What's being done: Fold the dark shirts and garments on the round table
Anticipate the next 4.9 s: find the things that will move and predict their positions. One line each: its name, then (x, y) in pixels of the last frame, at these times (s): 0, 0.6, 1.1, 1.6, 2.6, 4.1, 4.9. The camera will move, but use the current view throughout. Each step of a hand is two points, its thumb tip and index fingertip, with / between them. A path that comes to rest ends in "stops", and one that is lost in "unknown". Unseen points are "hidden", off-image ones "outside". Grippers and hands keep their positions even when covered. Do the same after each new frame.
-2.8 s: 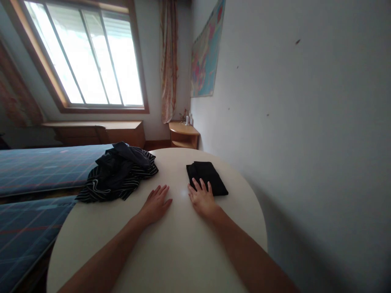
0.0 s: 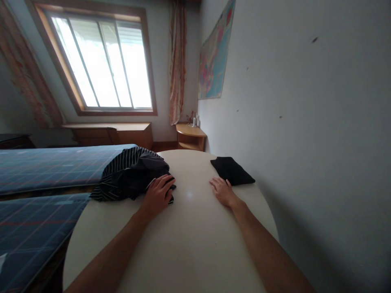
navy polo shirt with white trim: (145, 175) (152, 179) (178, 204) (185, 200) (193, 216) (188, 205) (189, 184)
left hand: (168, 188)/(175, 179) (160, 182)/(159, 173) (182, 187)/(180, 181) (183, 203)/(188, 190) unknown
right hand: (213, 186)/(209, 182) (210, 187)/(207, 180) (193, 203)/(190, 186) (207, 178)/(206, 177) (204, 187)/(209, 199) (212, 180)/(210, 179) (223, 167)/(225, 168)

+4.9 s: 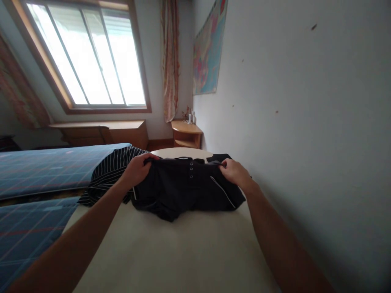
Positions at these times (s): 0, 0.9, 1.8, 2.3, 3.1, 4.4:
navy polo shirt with white trim: (183, 186) (180, 172) (181, 174) (181, 175) (183, 178) (185, 178)
left hand: (149, 163)/(158, 159) (175, 186)/(181, 185) (172, 191)/(180, 189) (138, 175)/(144, 176) (174, 197)/(180, 187) (150, 186)/(159, 178)
right hand: (219, 166)/(221, 167) (195, 179)/(197, 180) (199, 190)/(193, 183) (226, 173)/(218, 169) (198, 211)/(197, 200) (223, 174)/(218, 172)

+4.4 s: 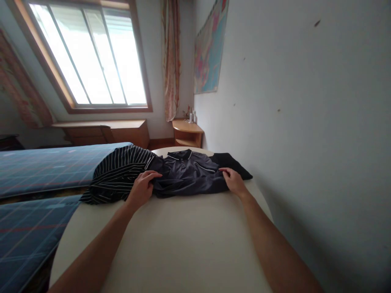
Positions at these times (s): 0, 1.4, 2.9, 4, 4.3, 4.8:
navy polo shirt with white trim: (186, 177) (186, 176) (188, 196) (187, 199) (188, 208) (185, 212)
left hand: (151, 184)/(160, 176) (135, 175)/(138, 175) (189, 237)/(196, 221) (188, 237)/(197, 213) (187, 270)/(200, 232) (160, 175)/(162, 167)
right hand: (224, 172)/(219, 170) (244, 163)/(241, 159) (229, 168)/(218, 175) (194, 206)/(186, 193) (195, 224)/(189, 206) (200, 204)/(198, 198)

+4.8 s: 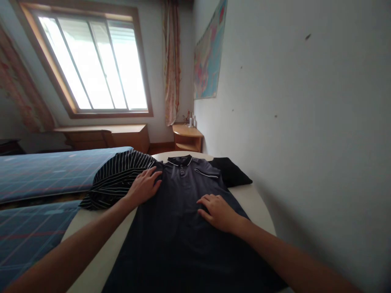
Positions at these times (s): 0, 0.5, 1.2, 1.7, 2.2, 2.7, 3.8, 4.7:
navy polo shirt with white trim: (185, 218) (184, 206) (185, 199) (186, 205) (190, 205) (185, 208) stops
left hand: (160, 181)/(161, 172) (158, 165)/(159, 161) (140, 151)/(142, 145) (163, 168)/(164, 162) (175, 182)/(176, 176) (175, 183)/(175, 177) (176, 183)/(175, 176) (179, 184)/(178, 177)
right hand: (199, 210)/(197, 204) (200, 173)/(203, 171) (213, 150)/(213, 151) (229, 154)/(227, 154) (220, 156)/(219, 155) (187, 166)/(189, 163) (186, 166)/(188, 167) (187, 179)/(187, 173)

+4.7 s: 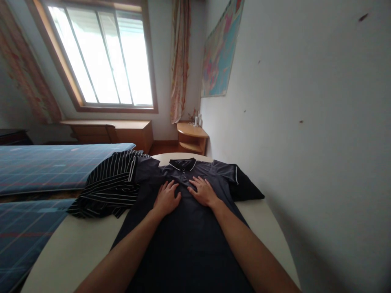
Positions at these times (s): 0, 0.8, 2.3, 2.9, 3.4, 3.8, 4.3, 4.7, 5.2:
left hand: (180, 192)/(179, 184) (175, 202)/(171, 192) (188, 182)/(185, 172) (188, 182)/(186, 172) (205, 206)/(214, 194) (224, 245)/(238, 224) (205, 193)/(207, 185) (192, 183)/(190, 174) (190, 183)/(187, 176)
right hand: (189, 188)/(190, 180) (183, 198)/(186, 183) (231, 169)/(229, 165) (234, 169)/(237, 161) (232, 171)/(230, 164) (236, 174)/(230, 165) (229, 164)/(225, 155) (210, 168)/(205, 161) (215, 178)/(220, 180)

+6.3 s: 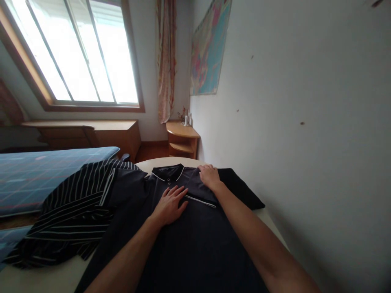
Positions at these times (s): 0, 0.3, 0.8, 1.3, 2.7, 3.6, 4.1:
navy polo shirt with white trim: (172, 230) (170, 228) (171, 227) (172, 226) (173, 235) (167, 239) (166, 240)
left hand: (187, 203)/(189, 190) (186, 203)/(189, 189) (186, 202)/(189, 189) (182, 200)/(183, 187) (180, 201)/(182, 187) (183, 192)/(187, 185) (188, 204)/(190, 198)
right hand: (201, 171)/(198, 169) (195, 170)/(195, 169) (201, 167)/(199, 168) (176, 173)/(181, 167) (216, 189)/(217, 187) (187, 204)/(185, 198) (194, 234)/(200, 229)

